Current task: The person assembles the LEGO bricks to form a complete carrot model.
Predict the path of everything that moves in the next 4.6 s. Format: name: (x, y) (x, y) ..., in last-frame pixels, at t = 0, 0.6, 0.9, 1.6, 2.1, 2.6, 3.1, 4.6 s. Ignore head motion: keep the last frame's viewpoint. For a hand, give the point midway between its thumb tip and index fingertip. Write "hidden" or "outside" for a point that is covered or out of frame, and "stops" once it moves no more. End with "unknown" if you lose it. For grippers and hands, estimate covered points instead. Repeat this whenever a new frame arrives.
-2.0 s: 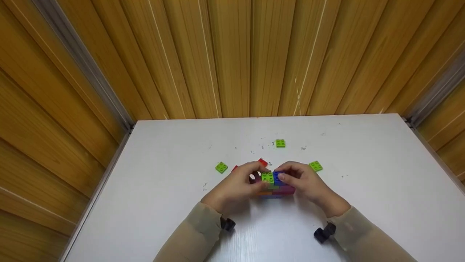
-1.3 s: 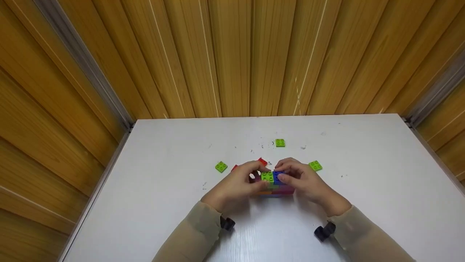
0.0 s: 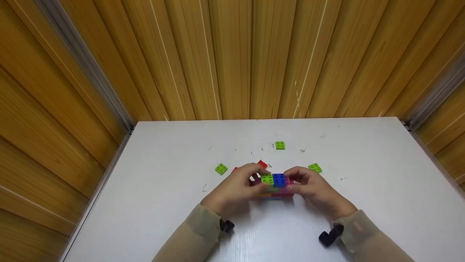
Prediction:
red square plate: (235, 170) (235, 170) (235, 170) (238, 173) (242, 166) (255, 171) (260, 178) (260, 178)
left hand: (273, 184) (251, 170) (243, 170) (243, 175) (248, 170) (261, 175) (269, 181) (272, 182)

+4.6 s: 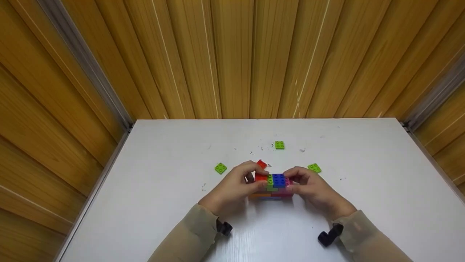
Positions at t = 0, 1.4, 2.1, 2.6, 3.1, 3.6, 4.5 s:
lime green square plate: (315, 168) (315, 168) (314, 168) (314, 167) (310, 160) (297, 162) (285, 177)
right hand: (289, 186) (317, 158) (318, 171) (319, 172) (315, 164) (302, 165) (290, 180)

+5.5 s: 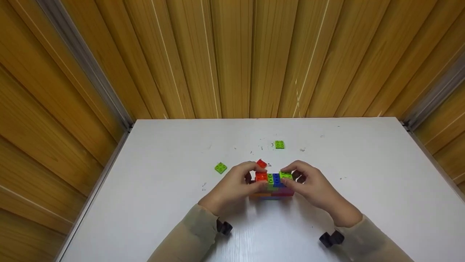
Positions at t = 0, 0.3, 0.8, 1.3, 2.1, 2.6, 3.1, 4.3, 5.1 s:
lime green square plate: (220, 167) (220, 167) (220, 167) (220, 167) (220, 167) (221, 168) (222, 165) (251, 161) (269, 175)
left hand: (271, 181) (271, 181) (271, 182) (272, 180) (232, 166) (223, 172) (227, 168) (257, 165) (274, 180)
right hand: (285, 180) (284, 181) (287, 181) (288, 185) (289, 186) (289, 187) stops

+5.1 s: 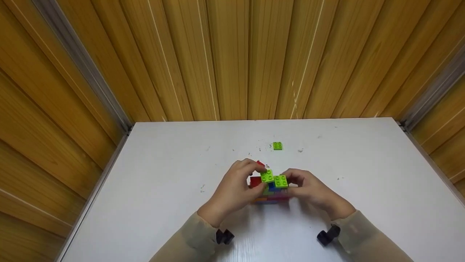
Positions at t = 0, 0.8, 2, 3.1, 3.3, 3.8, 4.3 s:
left hand: (271, 181) (270, 183) (271, 182) (271, 183) (271, 183) (268, 171) (260, 164)

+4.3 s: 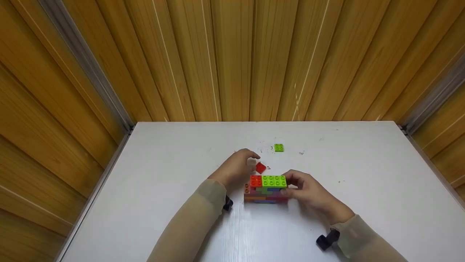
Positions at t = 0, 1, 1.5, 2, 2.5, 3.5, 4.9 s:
red square plate: (260, 167) (255, 164) (244, 155) (245, 156) (249, 166) (251, 177) (252, 176)
left hand: (262, 166) (260, 167) (249, 160) (251, 161) (256, 171) (258, 182) (260, 182)

